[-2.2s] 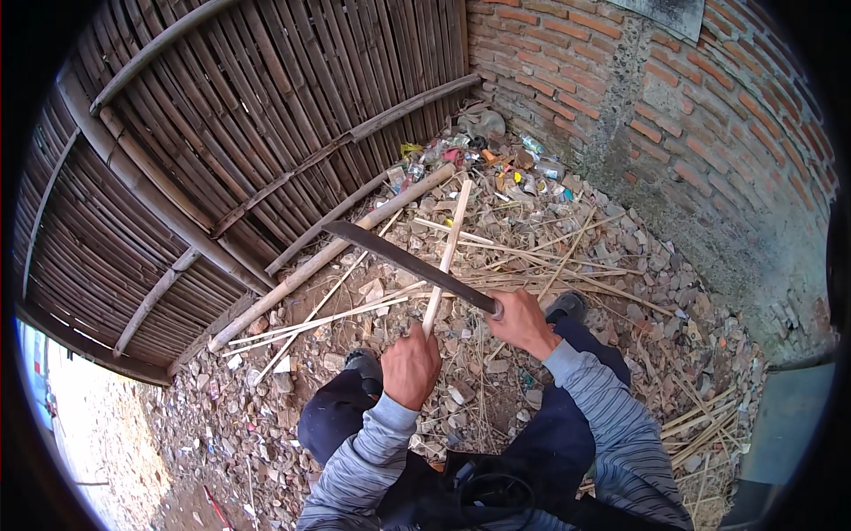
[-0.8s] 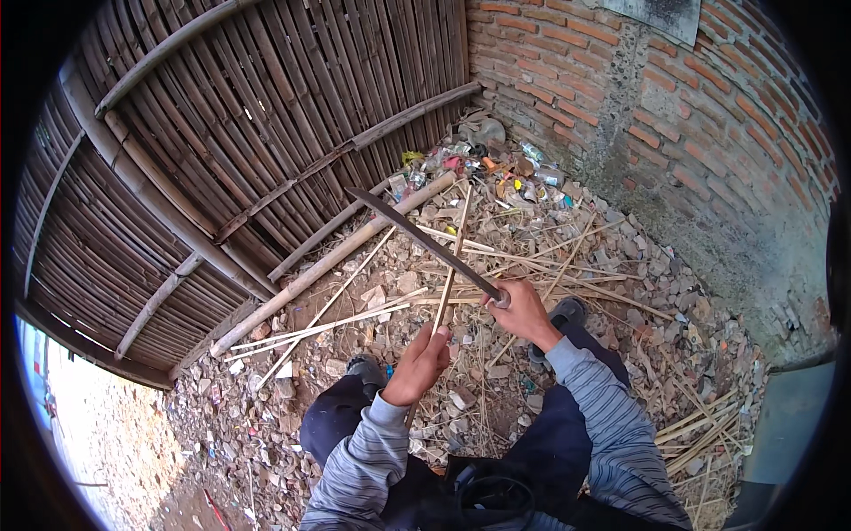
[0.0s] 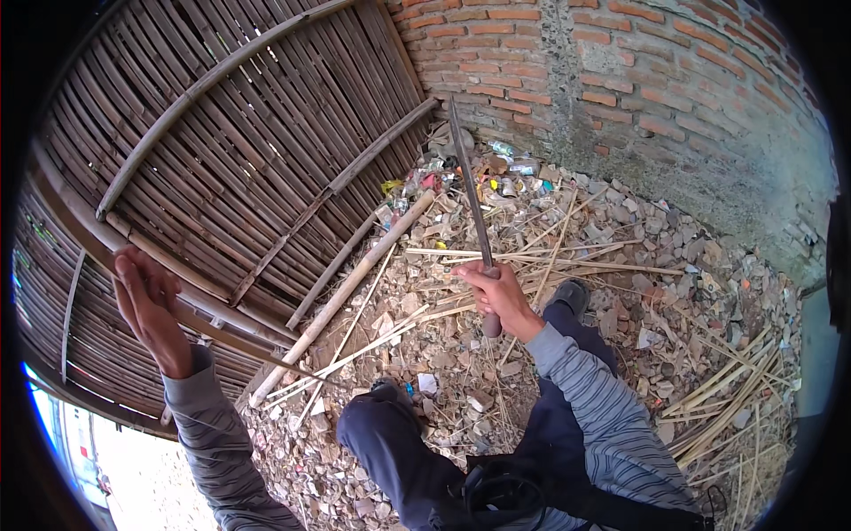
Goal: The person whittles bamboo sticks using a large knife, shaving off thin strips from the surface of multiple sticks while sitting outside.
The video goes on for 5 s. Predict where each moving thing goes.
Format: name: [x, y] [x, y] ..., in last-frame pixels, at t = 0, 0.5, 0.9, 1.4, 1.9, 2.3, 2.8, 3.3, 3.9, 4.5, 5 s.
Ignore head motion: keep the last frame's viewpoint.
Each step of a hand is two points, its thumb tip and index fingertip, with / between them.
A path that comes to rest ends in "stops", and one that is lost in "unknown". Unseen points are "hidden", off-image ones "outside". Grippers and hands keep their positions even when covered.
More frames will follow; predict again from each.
large machete knife: [475, 216] [458, 236] [519, 235] [574, 197] [530, 180] [362, 307] [411, 200] [375, 301] [496, 200] [386, 218] [356, 317]
long flat bamboo strip: [149, 289] [277, 278] [345, 304] [494, 251] [451, 231] [423, 222] [418, 231] [440, 224] [342, 218] [383, 236] [405, 215]
left hand: [116, 266]/[142, 262] [222, 300]/[246, 289] [337, 298]/[355, 289] [388, 360]/[364, 323] [402, 339]/[399, 358] [403, 337]/[399, 358] [394, 342]/[394, 349] [409, 333]/[403, 343] [354, 331]/[350, 349] [404, 341]/[381, 345] [416, 345]/[390, 347]
right hand: [462, 271]/[457, 276] [447, 262]/[432, 280] [490, 235]/[494, 245] [535, 205]/[538, 213] [517, 217]/[506, 239] [425, 328]/[444, 310] [452, 245]/[470, 248] [448, 310]/[444, 291] [495, 236]/[503, 239] [446, 271]/[454, 270] [430, 329]/[426, 318]

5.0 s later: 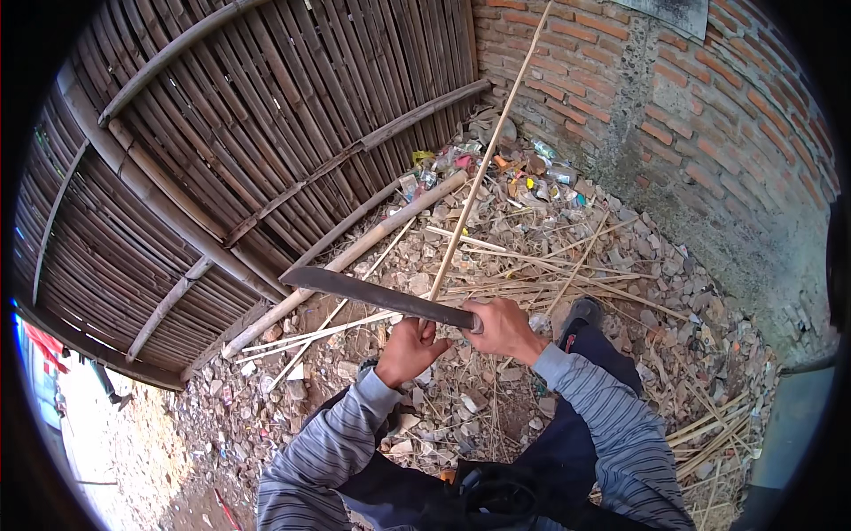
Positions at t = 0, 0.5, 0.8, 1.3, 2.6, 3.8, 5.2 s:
large machete knife: [386, 297] [375, 302] [414, 241] [396, 289] [413, 231] [456, 194] [412, 242]
long flat bamboo strip: [472, 196] [468, 212] [452, 210] [486, 199] [493, 202] [468, 210] [480, 205]
left hand: [451, 343]/[422, 341] [445, 344]/[424, 343] [435, 342]/[411, 342] [433, 339]/[416, 342] [431, 305]/[427, 322] [451, 342]/[429, 337] [447, 344]/[412, 338]
right hand: [468, 328]/[466, 314] [456, 331]/[455, 323] [470, 297]/[474, 292] [473, 304]/[467, 293] [479, 289]/[481, 276] [496, 268]/[498, 260] [477, 294]/[475, 287]

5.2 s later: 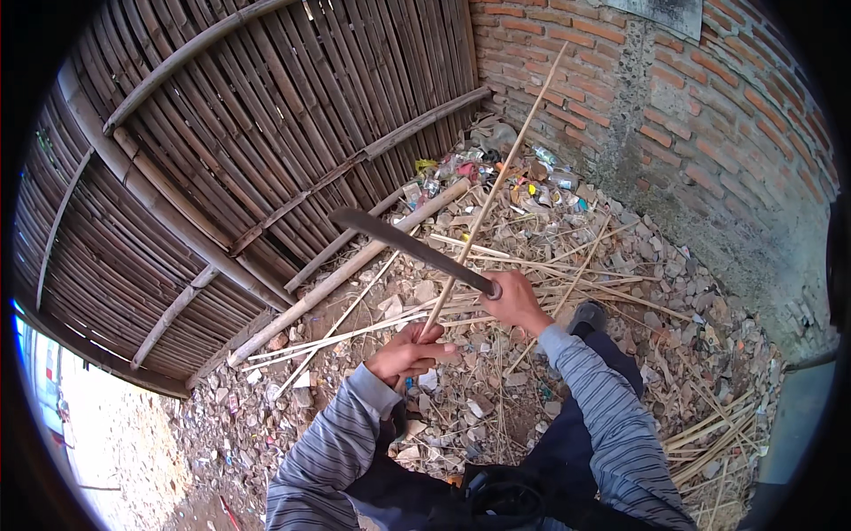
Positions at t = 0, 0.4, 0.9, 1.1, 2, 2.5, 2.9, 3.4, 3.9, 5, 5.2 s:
large machete knife: [418, 250] [493, 207] [524, 190] [501, 185] [408, 253] [407, 253] [394, 273] [400, 280] [400, 277] [402, 246] [368, 289]
long flat bamboo strip: [484, 212] [464, 226] [526, 206] [535, 218] [482, 216] [485, 216] [480, 200] [447, 199] [423, 207] [445, 229] [444, 233]
left hand: [453, 348]/[419, 343] [433, 319]/[418, 351] [449, 330]/[448, 331] [451, 314]/[438, 313] [433, 307]/[428, 311] [443, 306]/[443, 319] [428, 292]/[434, 312] [425, 291]/[426, 313] [411, 284]/[417, 296] [425, 302]/[432, 305] [430, 302]/[434, 301]
right hand: [482, 300]/[480, 293] [493, 261]/[493, 270] [493, 258]/[497, 262] [493, 265]/[499, 268] [459, 310]/[469, 298] [459, 299]/[475, 295] [456, 309]/[475, 297] [459, 318]/[474, 290] [467, 317]/[489, 296] [464, 308]/[480, 303] [453, 323]/[469, 313]

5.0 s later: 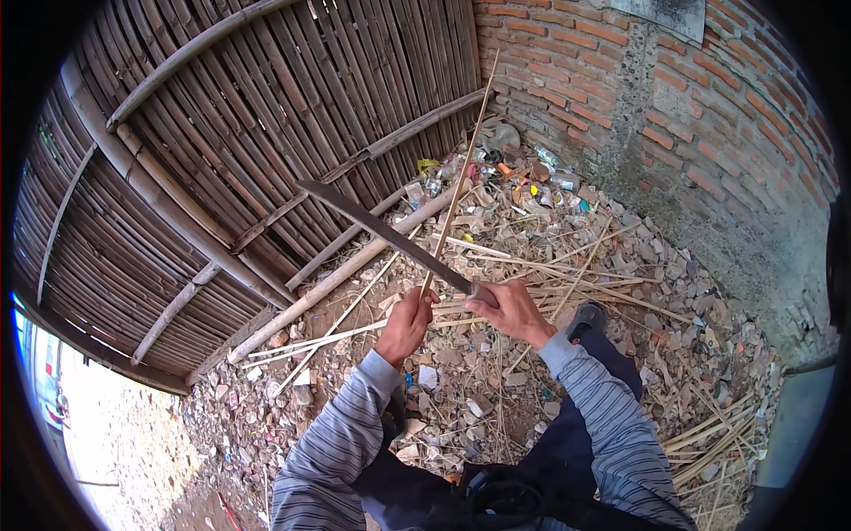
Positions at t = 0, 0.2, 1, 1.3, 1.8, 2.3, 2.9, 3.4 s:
large machete knife: [403, 244] [368, 287] [422, 234] [506, 182] [516, 201] [530, 244] [525, 306] [462, 324]
long flat bamboo strip: [445, 228] [445, 232] [466, 232] [489, 229] [502, 233] [503, 290] [478, 394] [458, 371]
left hand: [425, 300]/[432, 303] [430, 301]/[435, 300] [431, 312]/[433, 316] [433, 327]/[434, 328] [451, 332]/[444, 323] [466, 428]/[440, 377] [462, 478]/[451, 457] [359, 432]/[413, 438]
right hand: [464, 306]/[480, 302] [453, 321]/[469, 311] [475, 281]/[490, 290] [520, 237]/[517, 259] [489, 250]/[494, 261] [503, 271]/[501, 276] [516, 327]/[507, 346] [491, 407]/[495, 412]

